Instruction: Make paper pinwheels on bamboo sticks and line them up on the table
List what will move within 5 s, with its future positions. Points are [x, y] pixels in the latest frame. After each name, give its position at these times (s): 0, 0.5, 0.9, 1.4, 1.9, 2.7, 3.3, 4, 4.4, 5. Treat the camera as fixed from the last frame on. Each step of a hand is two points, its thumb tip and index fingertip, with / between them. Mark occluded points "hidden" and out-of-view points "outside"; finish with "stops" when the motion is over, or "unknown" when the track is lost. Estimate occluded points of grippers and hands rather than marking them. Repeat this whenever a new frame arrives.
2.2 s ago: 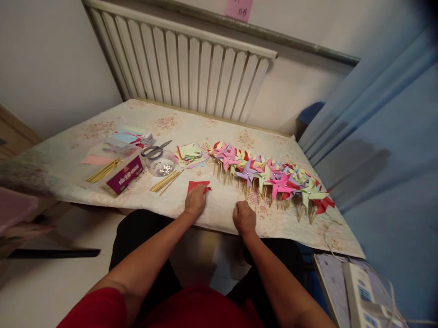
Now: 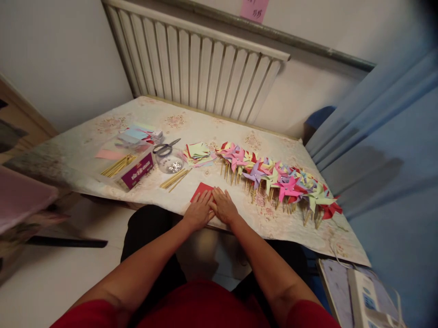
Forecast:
left hand: [215, 211]/[215, 196] [215, 211]/[214, 196] [215, 211]/[214, 195] [210, 213]/[209, 198] [200, 217]/[199, 202] [195, 216]/[195, 201] [207, 196]/[210, 188] [210, 198]/[209, 186] unknown
right hand: [209, 203]/[211, 191] [217, 200]/[221, 190] [211, 203]/[209, 191] [208, 204]/[208, 193] [207, 205]/[208, 193] [207, 206]/[208, 193] [207, 206]/[207, 191] [211, 200]/[207, 192] [209, 204]/[208, 192] [210, 211]/[212, 194]

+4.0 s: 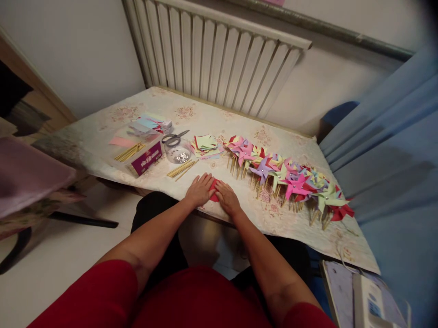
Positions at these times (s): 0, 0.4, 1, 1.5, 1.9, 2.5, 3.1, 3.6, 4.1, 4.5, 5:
right hand: [216, 191]/[212, 184] [213, 195]/[213, 184] [215, 202]/[217, 186] [214, 215]/[215, 197] [219, 205]/[219, 194] [214, 195]/[218, 184] [210, 199]/[213, 185] [211, 197]/[215, 185] [206, 198]/[211, 183] [211, 197]/[217, 183] [209, 198]/[216, 182]

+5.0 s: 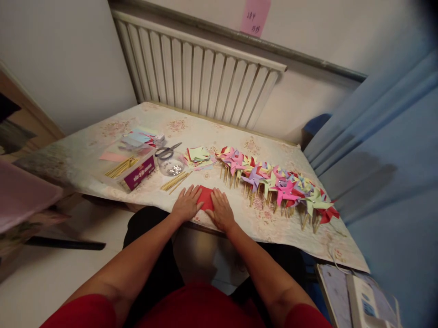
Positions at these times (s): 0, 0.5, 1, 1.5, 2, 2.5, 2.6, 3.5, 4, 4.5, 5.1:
right hand: [204, 210]/[211, 193] [205, 210]/[210, 195] [205, 209]/[210, 195] [205, 210]/[211, 195] [209, 203]/[215, 189] [199, 209]/[205, 193] [199, 209]/[206, 193] [211, 212]/[217, 198] [197, 219]/[203, 200] [198, 220]/[203, 202] [197, 223]/[202, 203]

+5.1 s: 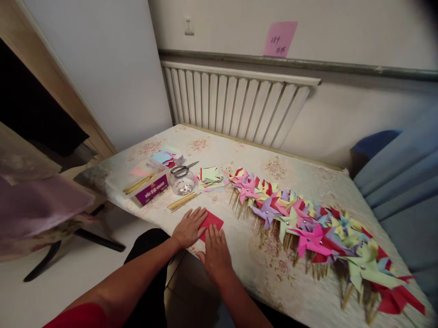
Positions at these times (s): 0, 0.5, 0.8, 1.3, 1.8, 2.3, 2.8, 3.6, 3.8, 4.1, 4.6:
right hand: [196, 253]/[205, 230] [197, 253]/[204, 231] [201, 251]/[205, 231] [201, 250]/[206, 231] [200, 251]/[206, 231] [200, 250]/[207, 229] [201, 251]/[206, 231] [206, 262]/[208, 242] [209, 249]/[213, 231] [205, 242]/[212, 225] [207, 241]/[216, 224]

